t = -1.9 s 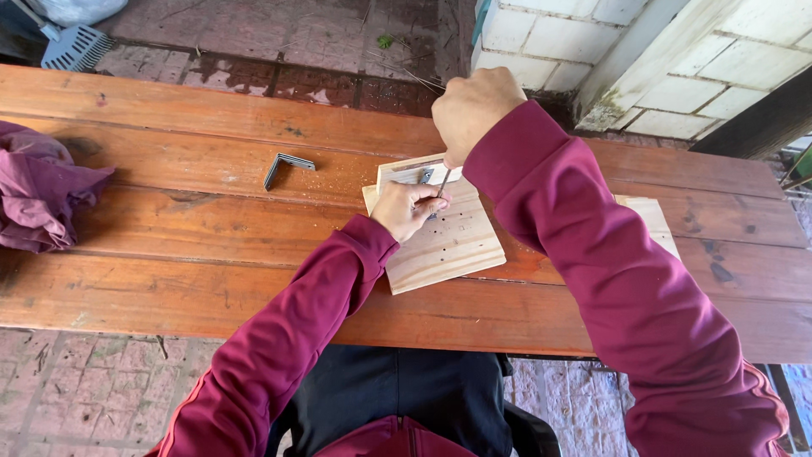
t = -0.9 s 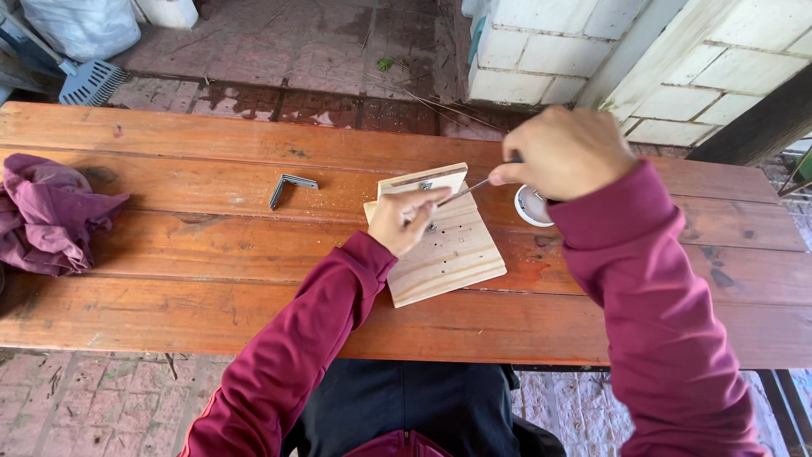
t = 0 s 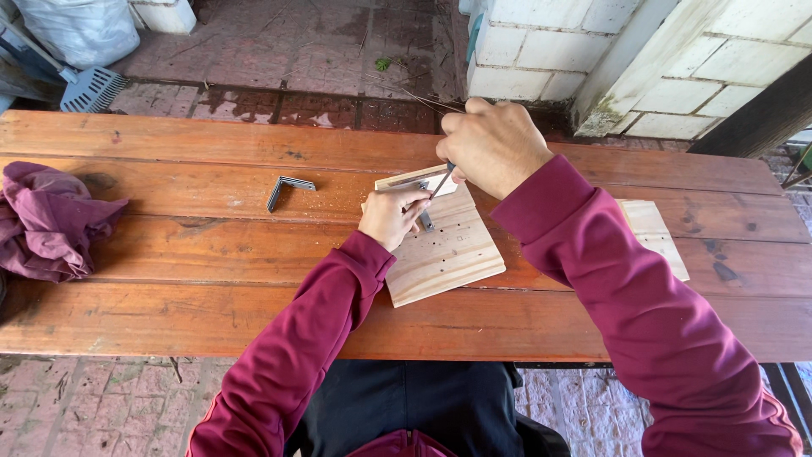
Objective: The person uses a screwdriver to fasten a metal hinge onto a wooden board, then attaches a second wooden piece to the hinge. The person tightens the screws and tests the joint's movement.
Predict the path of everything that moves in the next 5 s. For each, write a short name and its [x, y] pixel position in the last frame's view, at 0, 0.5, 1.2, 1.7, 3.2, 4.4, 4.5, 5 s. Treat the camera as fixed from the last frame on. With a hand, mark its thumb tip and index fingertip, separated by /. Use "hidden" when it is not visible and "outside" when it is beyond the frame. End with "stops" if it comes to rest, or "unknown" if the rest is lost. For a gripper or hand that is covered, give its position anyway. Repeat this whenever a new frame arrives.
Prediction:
screwdriver with black and green handle: [449, 170] [430, 180] [435, 182] [443, 178] [464, 258] [450, 255] stops
left hand: [423, 204]/[433, 196] [424, 204]/[426, 195] [425, 207]/[429, 200] [406, 191]/[407, 187] [414, 194]/[407, 181] [426, 199]/[414, 183] stops
right hand: [455, 182]/[465, 158] [440, 170]/[438, 152] [442, 168]/[448, 148] [454, 174]/[465, 166] [465, 269]/[464, 254] [455, 276]/[453, 255] [453, 278]/[451, 255] [449, 276]/[446, 259]

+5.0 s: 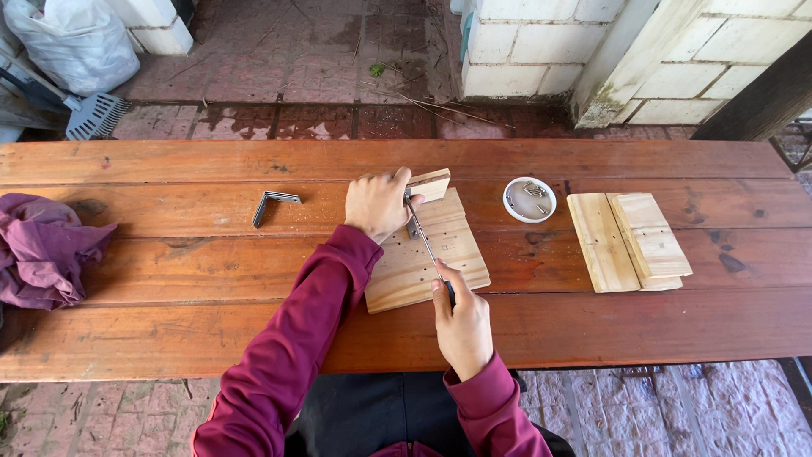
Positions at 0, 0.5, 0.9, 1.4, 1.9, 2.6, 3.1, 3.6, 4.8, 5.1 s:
screwdriver with black and green handle: [434, 260] [428, 253] [430, 265] [442, 262] [442, 263] [440, 262] [434, 254] [438, 260] [437, 270] [471, 251]
left hand: [418, 200]/[399, 189] [416, 198]/[398, 187] [417, 199]/[398, 189] [409, 203]/[406, 180] [396, 201]/[395, 188] stops
right hand: [438, 282]/[434, 264] [434, 284]/[430, 260] [437, 284]/[429, 264] [450, 292]/[443, 267] [449, 292]/[443, 264] [448, 289]/[438, 263] [444, 287]/[435, 262] [447, 283]/[438, 263] [450, 280]/[435, 259] [473, 278]/[460, 259]

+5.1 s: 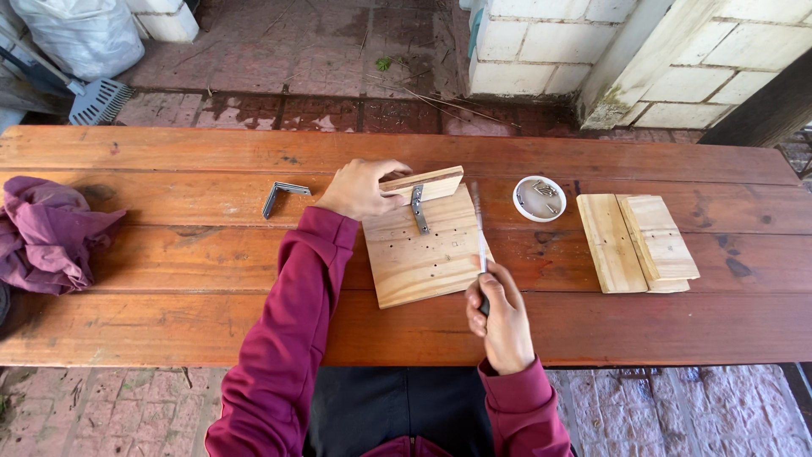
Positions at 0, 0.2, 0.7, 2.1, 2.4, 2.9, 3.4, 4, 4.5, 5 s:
screwdriver with black and green handle: [482, 251] [509, 245] [497, 216] [483, 202] stops
left hand: [405, 201]/[410, 172] [401, 203]/[404, 176] [384, 204]/[382, 193] [389, 212]/[369, 202] [388, 211]/[369, 202] [387, 228]/[354, 195] [395, 314]/[365, 256] [375, 300]/[357, 252] stops
right hand: [482, 278]/[469, 260] [503, 277]/[502, 258] [502, 230]/[504, 212] [469, 212]/[465, 208] [463, 223]/[456, 220] [478, 225]/[474, 221] [466, 289]/[487, 256] [464, 294]/[478, 263] stops

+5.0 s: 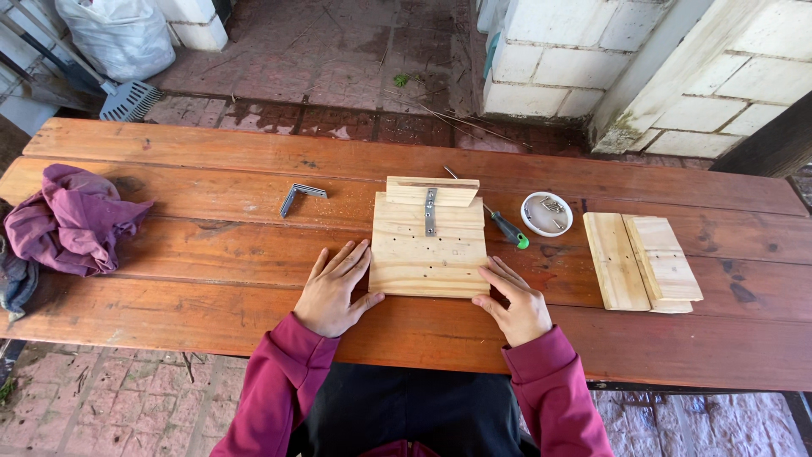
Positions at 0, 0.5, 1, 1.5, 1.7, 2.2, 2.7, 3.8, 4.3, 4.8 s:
single metal L-bracket: hidden hidden hidden hidden hidden hidden hidden hidden [289, 195] [327, 249]
left hand: [383, 296]/[371, 251] [388, 297]/[375, 249] [384, 292]/[372, 250] [383, 294]/[371, 252] [382, 293]/[371, 251] [385, 294]/[371, 250] [355, 270]/[358, 241] [280, 205]/[278, 200] [272, 195]/[270, 190] [340, 211]/[334, 196]
right hand: [472, 297]/[478, 269] [467, 296]/[481, 267] [469, 295]/[482, 265] [464, 297]/[476, 260] [463, 298]/[475, 260] [463, 299]/[476, 260] [480, 283]/[486, 263] stops

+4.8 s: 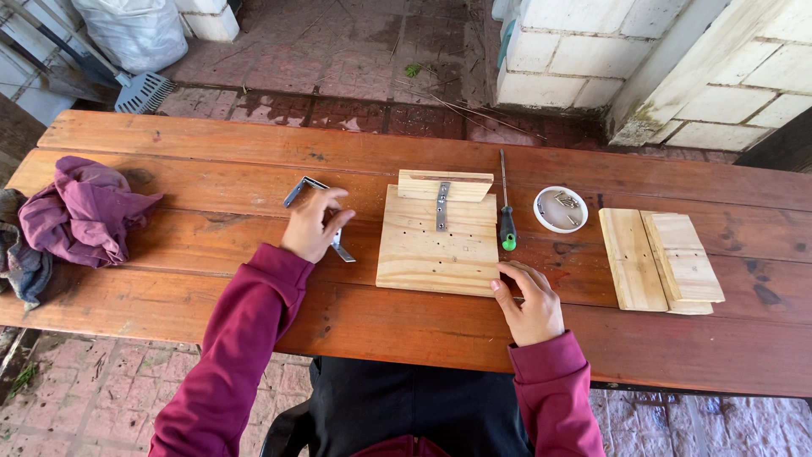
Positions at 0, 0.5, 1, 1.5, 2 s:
single metal L-bracket: [336, 245] [346, 252] [452, 251] [443, 254] [437, 253]
left hand: [350, 207]/[344, 191] [362, 229]/[366, 218] [466, 227]/[470, 221] [454, 227]/[457, 220] [443, 236]/[439, 229]
right hand: [493, 281]/[498, 266] [493, 280]/[498, 266] [549, 283]/[544, 278] [671, 271]/[722, 259] [659, 269]/[705, 257]

